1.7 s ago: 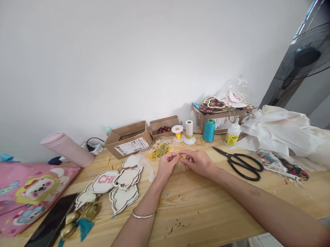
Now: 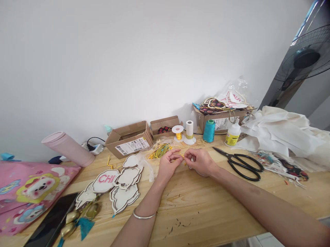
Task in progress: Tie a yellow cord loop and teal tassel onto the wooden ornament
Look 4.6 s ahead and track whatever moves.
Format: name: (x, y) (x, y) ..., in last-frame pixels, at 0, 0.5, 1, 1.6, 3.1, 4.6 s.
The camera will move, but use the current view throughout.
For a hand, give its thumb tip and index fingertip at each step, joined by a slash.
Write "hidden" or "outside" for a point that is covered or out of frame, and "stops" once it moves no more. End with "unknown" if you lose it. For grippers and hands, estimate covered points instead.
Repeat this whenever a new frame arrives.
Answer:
left hand: (183, 158)/(181, 150) (181, 156)/(178, 149) (180, 154)/(177, 148) (182, 157)/(181, 152) (184, 158)/(183, 156) (183, 156)/(183, 157)
right hand: (186, 159)/(184, 160) (190, 160)/(187, 159) (193, 151)/(190, 151) (184, 156)/(181, 157) (184, 155)/(182, 156) (187, 150)/(187, 152)

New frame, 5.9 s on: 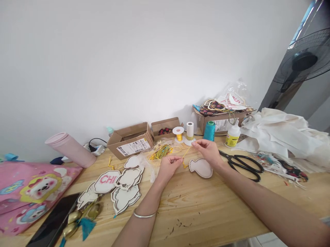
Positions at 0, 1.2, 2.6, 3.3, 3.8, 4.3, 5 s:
yellow cord: (185, 156) (186, 162) (186, 159) (183, 159) stops
right hand: (193, 142)/(192, 144) (183, 162)/(187, 167) (185, 153)/(187, 158) (187, 150)/(187, 150) (183, 159)/(181, 161) (185, 162)/(183, 163) (187, 160)/(178, 159)

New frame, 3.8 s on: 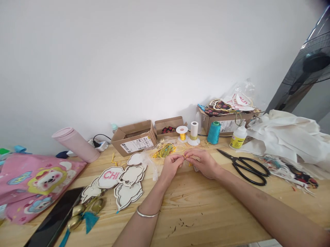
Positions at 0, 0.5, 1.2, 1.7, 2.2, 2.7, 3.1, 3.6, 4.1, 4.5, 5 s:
left hand: (187, 156)/(186, 163) (187, 155)/(186, 161) (184, 155)/(184, 154) (187, 157)/(182, 146) (187, 157)/(187, 151) (189, 160)/(189, 157) (190, 160)/(189, 157) (189, 161)/(190, 160) (190, 160)/(190, 159) (189, 158)/(189, 155) (191, 159)/(192, 158)
right hand: (187, 159)/(184, 160) (189, 161)/(186, 162) (191, 159)/(182, 158) (187, 157)/(187, 159) (189, 155)/(197, 161) (192, 150)/(194, 152) (192, 151)/(194, 153) (186, 161)/(186, 158) (189, 158)/(190, 160) (191, 156)/(191, 158) (191, 156)/(192, 158)

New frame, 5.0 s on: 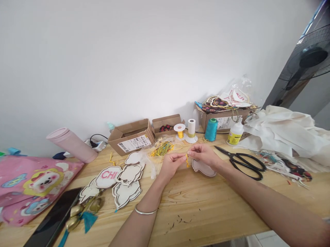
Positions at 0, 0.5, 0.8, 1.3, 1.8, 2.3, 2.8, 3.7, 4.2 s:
yellow cord: (187, 159) (187, 159) (186, 157) (186, 156) (186, 157) (185, 153) (181, 153) (185, 154) (185, 156)
left hand: (188, 157)/(189, 156) (187, 156)/(188, 156) (185, 154)/(187, 156) (186, 155)/(186, 154) (187, 157)/(186, 155) (184, 155)/(183, 154) (181, 153)/(180, 153) (184, 155)/(185, 158) (183, 155)/(184, 158)
right hand: (188, 153)/(189, 156) (187, 152)/(187, 155) (187, 152)/(187, 153) (187, 150)/(188, 153) (187, 152)/(186, 155) (190, 145)/(191, 147) (196, 136)/(195, 140) (189, 145)/(192, 152) (191, 144)/(194, 151)

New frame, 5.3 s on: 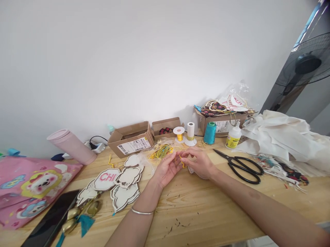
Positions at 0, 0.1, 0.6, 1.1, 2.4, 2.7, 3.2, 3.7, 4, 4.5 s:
yellow cord: (182, 161) (184, 163) (185, 158) (186, 154) (186, 159) (184, 159) (186, 157) (181, 156) (183, 156) (180, 155)
left hand: (176, 153)/(179, 153) (178, 154)/(181, 154) (178, 154)/(182, 151) (188, 160)/(192, 161) (187, 162)/(190, 164) (180, 154)/(188, 161) (186, 160)/(188, 166) (182, 156)/(183, 160) (184, 158)/(187, 159) (180, 154)/(182, 155)
right hand: (181, 160)/(181, 158) (180, 162)/(179, 158) (187, 153)/(185, 157) (189, 148)/(190, 147) (190, 153)/(187, 154) (191, 152)/(187, 154) (189, 152)/(186, 152) (184, 159)/(183, 162) (184, 155)/(182, 156) (183, 156)/(180, 152)

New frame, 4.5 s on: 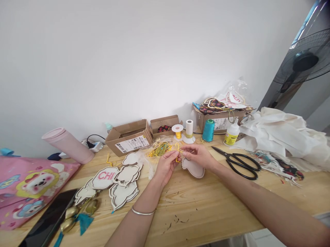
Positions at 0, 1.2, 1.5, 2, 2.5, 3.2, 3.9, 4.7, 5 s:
left hand: (179, 152)/(180, 152) (176, 151)/(177, 150) (177, 151)/(178, 151) (180, 152)/(182, 150) (179, 152)/(181, 152) (179, 152)/(182, 150) (178, 153)/(180, 152) (173, 146)/(178, 148) (177, 157)/(178, 158)
right hand: (182, 153)/(179, 150) (193, 139)/(191, 135) (193, 139)/(191, 137) (182, 160)/(178, 153) (181, 161)/(177, 153) (181, 156)/(178, 153) (179, 157)/(176, 151) (182, 151)/(179, 154) (183, 155)/(180, 158)

